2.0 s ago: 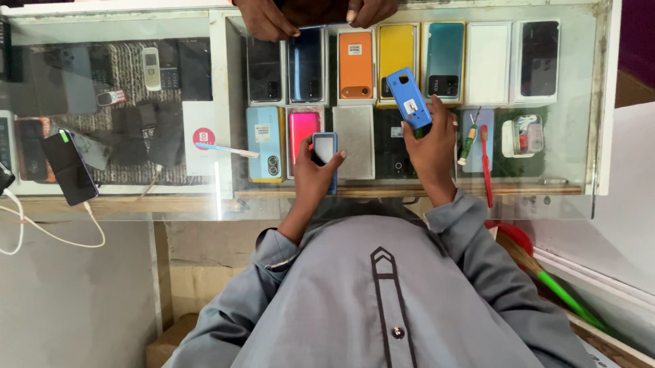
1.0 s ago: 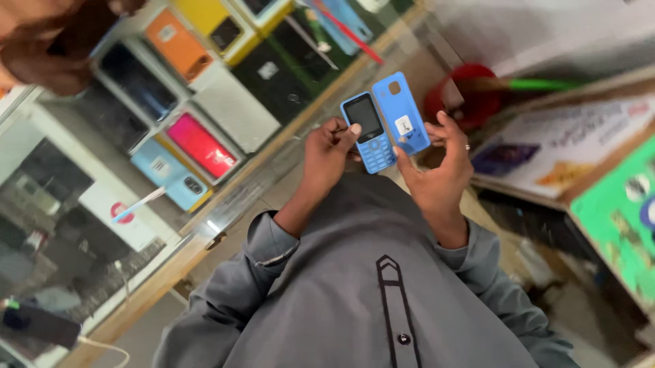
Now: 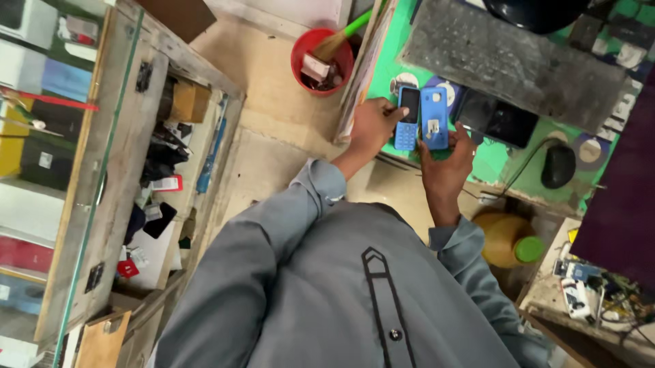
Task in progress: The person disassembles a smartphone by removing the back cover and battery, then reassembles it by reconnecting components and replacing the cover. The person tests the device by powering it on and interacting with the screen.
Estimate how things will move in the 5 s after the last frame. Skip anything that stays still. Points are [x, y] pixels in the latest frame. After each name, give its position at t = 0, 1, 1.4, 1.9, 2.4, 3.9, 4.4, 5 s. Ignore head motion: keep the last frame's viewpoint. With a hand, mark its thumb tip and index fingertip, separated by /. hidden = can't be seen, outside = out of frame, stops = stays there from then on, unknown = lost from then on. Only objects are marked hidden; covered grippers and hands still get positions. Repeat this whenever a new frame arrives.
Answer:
blue keypad phone: [407, 119] outside stops
blue keypad phone back cover: [434, 118] outside stops
white and blue toothbrush: [200, 140] [200, 140] [200, 140] [200, 140] [246, 143] [438, 353] hidden hidden
red toothbrush: [51, 100] [51, 100] [51, 100] hidden hidden outside outside outside
small green and yellow screwdriver: [23, 114] [23, 114] [236, 129] [460, 144] [431, 137] outside outside outside
left hand: [406, 112]/[395, 118] [306, 189]/[311, 196] [320, 191]/[324, 193] [275, 146]/[272, 135] [250, 151]/[244, 147] [419, 332]/[418, 333] [492, 350]/[489, 351] outside
right hand: [419, 145]/[460, 125] [357, 161]/[379, 123] [411, 112]/[454, 80] [460, 159]/[464, 149] [435, 156]/[441, 132] outside outside outside

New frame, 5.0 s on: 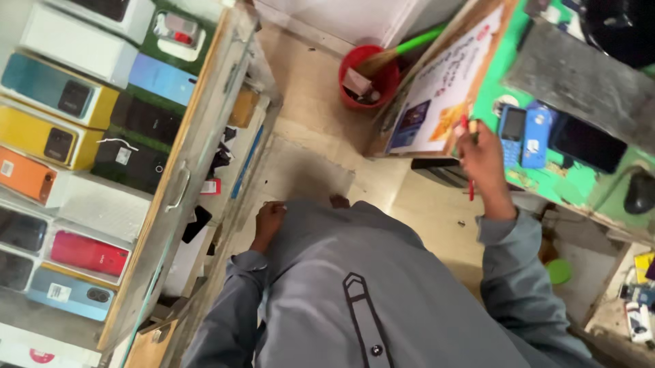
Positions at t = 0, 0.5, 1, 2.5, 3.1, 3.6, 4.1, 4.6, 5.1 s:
red toothbrush: [469, 158] [512, 63] [522, 25] hidden hidden hidden hidden hidden hidden
small green and yellow screwdriver: [473, 127] [520, 65] hidden hidden hidden hidden hidden hidden hidden
left hand: [289, 195]/[288, 191] [303, 177]/[300, 173] [280, 177]/[274, 169] outside outside outside outside outside outside
right hand: [462, 131]/[458, 130] [508, 75]/[519, 60] [513, 44]/[532, 26] [123, 282]/[37, 239] outside outside outside outside outside

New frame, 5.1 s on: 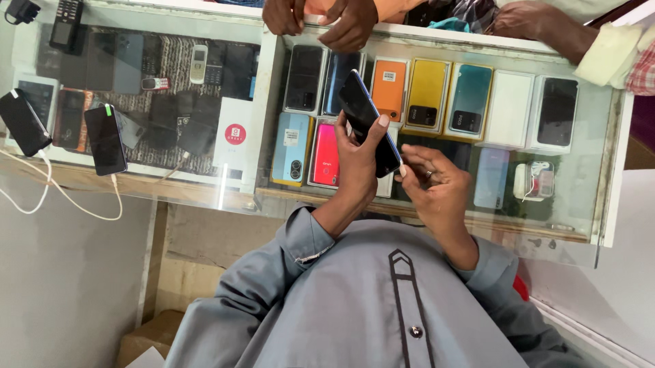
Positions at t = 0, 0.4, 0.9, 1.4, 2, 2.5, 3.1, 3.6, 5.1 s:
black smartphone: [368, 124] [371, 124] [379, 132] [400, 156] [396, 155] [400, 160] [408, 166] [403, 163] [395, 214]
left hand: [381, 121]/[354, 106] [388, 127]/[353, 101] [398, 137]/[356, 99] [412, 158]/[384, 117] [403, 157]/[379, 116] [405, 164]/[386, 122] [425, 179]/[393, 122] [400, 195]/[399, 128] [371, 227]/[419, 169]
right hand: [403, 167]/[404, 153] [400, 174]/[400, 158] [402, 170]/[402, 167] [424, 130]/[435, 91] [414, 157]/[426, 106] [420, 150]/[434, 102] [440, 128]/[438, 120] [440, 147]/[440, 144] [426, 209]/[424, 193]

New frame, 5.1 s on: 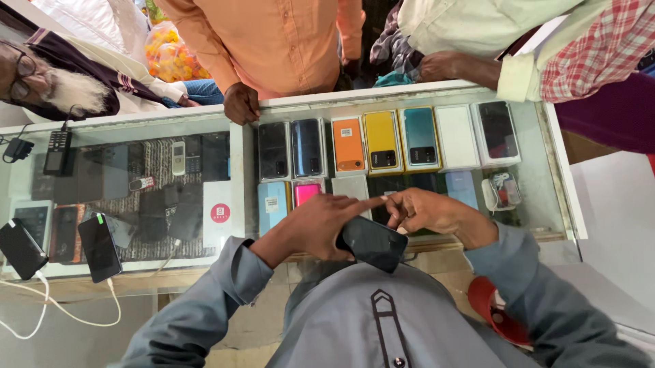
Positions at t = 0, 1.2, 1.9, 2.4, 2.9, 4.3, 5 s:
black smartphone: [372, 243] [335, 179] [335, 172] [333, 172] [327, 175] [347, 199] [350, 199]
left hand: [349, 259]/[378, 197] [339, 165]/[307, 145] [352, 162]/[306, 138] [346, 160]/[308, 139] [336, 159]/[299, 143] [347, 179]/[324, 159] [353, 181]/[327, 158]
right hand: [401, 233]/[395, 218] [373, 204]/[364, 201] [362, 200]/[368, 193] [368, 189]/[367, 192] [381, 176]/[382, 176] [363, 209]/[354, 171] [366, 205]/[360, 174]

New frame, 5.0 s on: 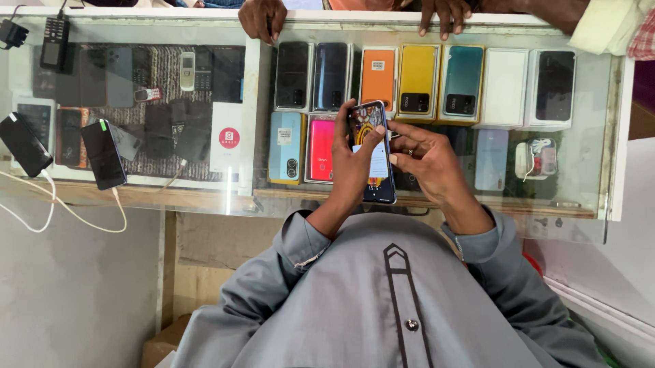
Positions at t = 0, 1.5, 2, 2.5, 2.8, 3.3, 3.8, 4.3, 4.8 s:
black smartphone: [372, 152] [382, 162] [381, 169] [387, 170] [384, 175] [383, 176] [378, 171] [383, 177] [385, 184]
left hand: [380, 132]/[354, 101] [383, 191]/[395, 121] [377, 196]/[386, 111] [384, 197]/[390, 115] [380, 202]/[391, 129] [379, 202]/[386, 135] [379, 197]/[382, 133] [382, 201]/[385, 141] [382, 200]/[390, 145]
right hand: [390, 160]/[388, 125] [408, 162]/[414, 149] [403, 165]/[390, 142] [408, 163]/[395, 141] [408, 175]/[394, 148] [404, 175]/[393, 150] [405, 178]/[389, 143] [410, 187]/[390, 152] [410, 189]/[396, 160]

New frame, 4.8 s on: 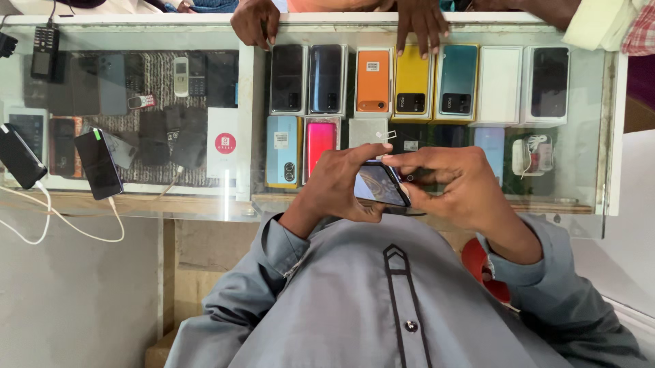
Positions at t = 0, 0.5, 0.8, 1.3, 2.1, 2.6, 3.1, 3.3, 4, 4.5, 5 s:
black smartphone: [381, 185] [384, 182] [380, 173] [375, 160] [369, 176] [363, 170] [354, 156] [350, 154] [328, 161] [331, 185] [365, 196]
smartphone back cover, white inside: hidden hidden hidden hidden [373, 177] [372, 174] [377, 161] [379, 153] [409, 132] [370, 113] [349, 120]
left hand: [379, 200]/[384, 145] [386, 202]/[382, 153] [383, 198]/[372, 143] [391, 186]/[365, 127] [375, 161]/[374, 135] [364, 146]/[373, 139] [344, 135]/[368, 134] [338, 133]/[364, 132] [296, 141]/[358, 113] [289, 169]/[374, 139] [325, 183]/[413, 168]
right hand: [407, 189]/[392, 160] [406, 176]/[397, 156] [408, 176]/[387, 144] [403, 170]/[395, 136] [384, 126]/[383, 118] [375, 119]/[383, 120] [381, 114]/[381, 107] [383, 130]/[386, 120] [419, 114]/[431, 92] [388, 117]/[399, 95] [436, 134]/[444, 138]

